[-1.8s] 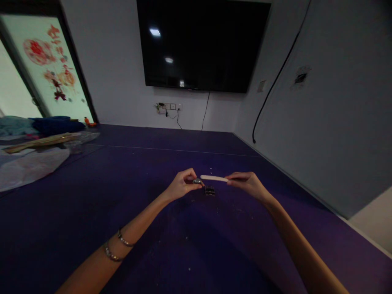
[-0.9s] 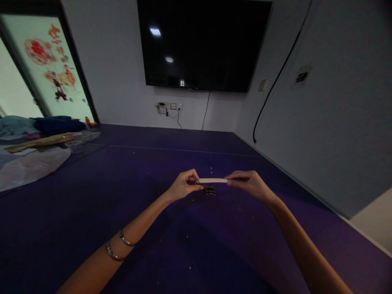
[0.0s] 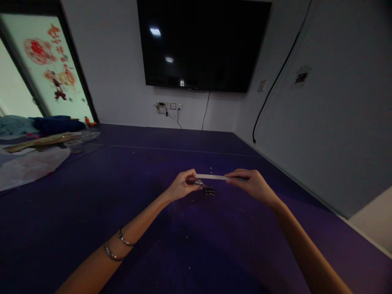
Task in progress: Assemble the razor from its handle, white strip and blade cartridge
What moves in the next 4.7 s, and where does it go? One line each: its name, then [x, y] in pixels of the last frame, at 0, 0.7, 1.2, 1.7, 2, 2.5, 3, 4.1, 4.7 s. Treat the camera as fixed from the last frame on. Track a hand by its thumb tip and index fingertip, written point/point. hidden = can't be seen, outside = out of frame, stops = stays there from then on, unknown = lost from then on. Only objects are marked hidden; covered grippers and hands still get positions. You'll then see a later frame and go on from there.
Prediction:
long white toothbrush-like strip: [214, 177] [217, 164] [210, 181] [210, 182] [210, 186] [209, 186] [208, 190] [208, 188] [203, 194]
left hand: [203, 189]/[196, 183] [197, 174]/[191, 176] [192, 170]/[198, 175] [194, 171]/[198, 176] [194, 171]/[198, 176] [197, 173]/[200, 176] [200, 176]/[202, 177] stops
right hand: [228, 180]/[224, 177] [219, 173]/[216, 173] [212, 184]/[205, 187] [210, 190]/[204, 196] [210, 192]/[206, 199] [209, 194]/[204, 200] [208, 196]/[202, 202] [207, 196]/[204, 201] [203, 199]/[198, 207]

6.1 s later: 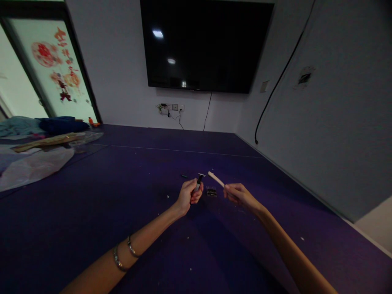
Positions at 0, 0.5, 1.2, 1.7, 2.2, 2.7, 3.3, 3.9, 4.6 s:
black and silver razor handle: [198, 185] [201, 190] [203, 195] [203, 193] [200, 189] [199, 187] stops
long white toothbrush-like strip: [221, 183] [219, 185] [219, 184] [220, 187] [218, 174] [207, 203] [206, 200] [203, 197] [201, 191]
left hand: [199, 179]/[202, 190] [202, 182]/[205, 194] [207, 191]/[205, 199] [207, 189]/[205, 198] [202, 180]/[205, 190] [202, 179]/[202, 189] [202, 179]/[203, 188] [201, 179]/[201, 192] [199, 178]/[198, 189]
right hand: [225, 186]/[224, 198] [223, 188]/[223, 200] [223, 188]/[222, 199] [223, 189]/[222, 200] [219, 182]/[214, 184] [210, 215]/[202, 216] [206, 215]/[199, 219] [202, 209]/[199, 216] [199, 203]/[196, 209]

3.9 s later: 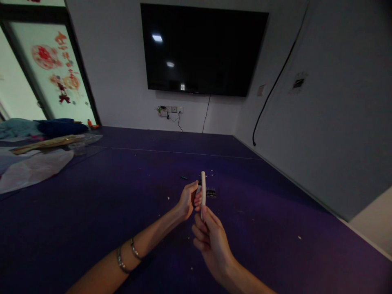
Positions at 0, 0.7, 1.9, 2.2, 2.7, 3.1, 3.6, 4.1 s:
long white toothbrush-like strip: [203, 197] [201, 191] [204, 196] [204, 196] [200, 202] [197, 203] [222, 170] [219, 189]
right hand: [202, 208]/[200, 216] [199, 203]/[196, 209] [203, 204]/[200, 213] [202, 207]/[199, 218] [200, 209]/[198, 220] [196, 210]/[193, 218] [228, 182]/[221, 174] [233, 195]/[223, 189]

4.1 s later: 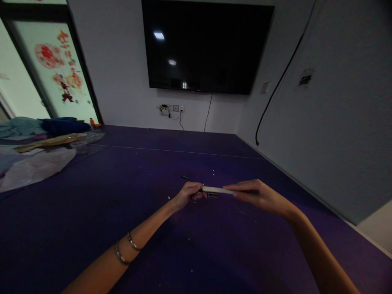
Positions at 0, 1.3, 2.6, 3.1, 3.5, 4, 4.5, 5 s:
long white toothbrush-like strip: [221, 190] [219, 189] [220, 177] [213, 185] stops
right hand: [236, 196]/[224, 189] [231, 195]/[220, 189] [229, 182]/[221, 174] [221, 188]/[214, 184] stops

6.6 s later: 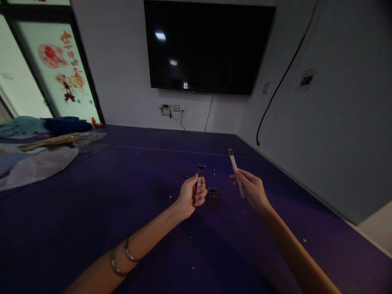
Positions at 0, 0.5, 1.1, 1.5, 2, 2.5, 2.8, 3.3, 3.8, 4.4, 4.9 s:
black and silver razor handle: [199, 184] [198, 182] [199, 182] [198, 184] [199, 185] [199, 185] [199, 186] [199, 187] [197, 188] [206, 192] [206, 192]
long white toothbrush-like strip: [236, 173] [215, 208] [207, 211] stops
small dark blade cartridge: [213, 190] [213, 190] [213, 190] [213, 190] [213, 190] [211, 191] [211, 190] [213, 179] [212, 178] [208, 175] [208, 176]
left hand: [199, 174]/[203, 181] [200, 171]/[204, 179] [200, 173]/[203, 180] [200, 175]/[203, 182] [200, 176]/[203, 184] [200, 177]/[204, 185] [201, 177]/[204, 185] [200, 178]/[203, 186] [199, 178]/[203, 185] [210, 190]/[207, 191] [210, 190]/[207, 191]
right hand: [236, 172]/[233, 171] [214, 200]/[216, 204] [207, 205]/[209, 206] [218, 189]/[218, 191] [217, 192]/[213, 190] [217, 191]/[214, 192] [216, 190]/[213, 191] [217, 181]/[213, 181] [218, 180]/[214, 177] [217, 177]/[213, 169] [216, 176]/[211, 170]

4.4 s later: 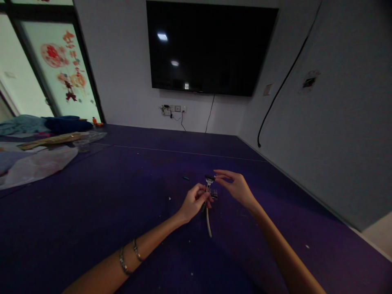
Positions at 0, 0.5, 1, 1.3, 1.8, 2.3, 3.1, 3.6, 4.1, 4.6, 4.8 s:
black and silver razor handle: [206, 194] [206, 194] [206, 195] [206, 195] [207, 195] [207, 195] [206, 194] [199, 181] [201, 183] [202, 199] [201, 199]
small dark blade cartridge: [209, 177] [209, 178] [208, 178] [209, 178] [208, 178] [209, 177] [209, 176] [199, 166] [196, 167] [200, 189] [199, 190]
left hand: [210, 192]/[207, 193] [211, 193]/[208, 194] [210, 192]/[208, 194] [211, 192]/[208, 194] [211, 192]/[208, 193] [211, 191]/[207, 193] [211, 189]/[207, 192] [204, 177]/[201, 177] [205, 179]/[199, 178] [180, 163]/[179, 166] [176, 161]/[176, 165]
right hand: [218, 179]/[214, 171] [217, 178]/[212, 171] [217, 179]/[212, 171] [217, 179]/[213, 173] [218, 179]/[218, 178] [218, 178]/[222, 181] [218, 178]/[220, 179] [214, 180]/[215, 176] [198, 192]/[201, 195] [201, 201]/[206, 211] [200, 203]/[205, 213]

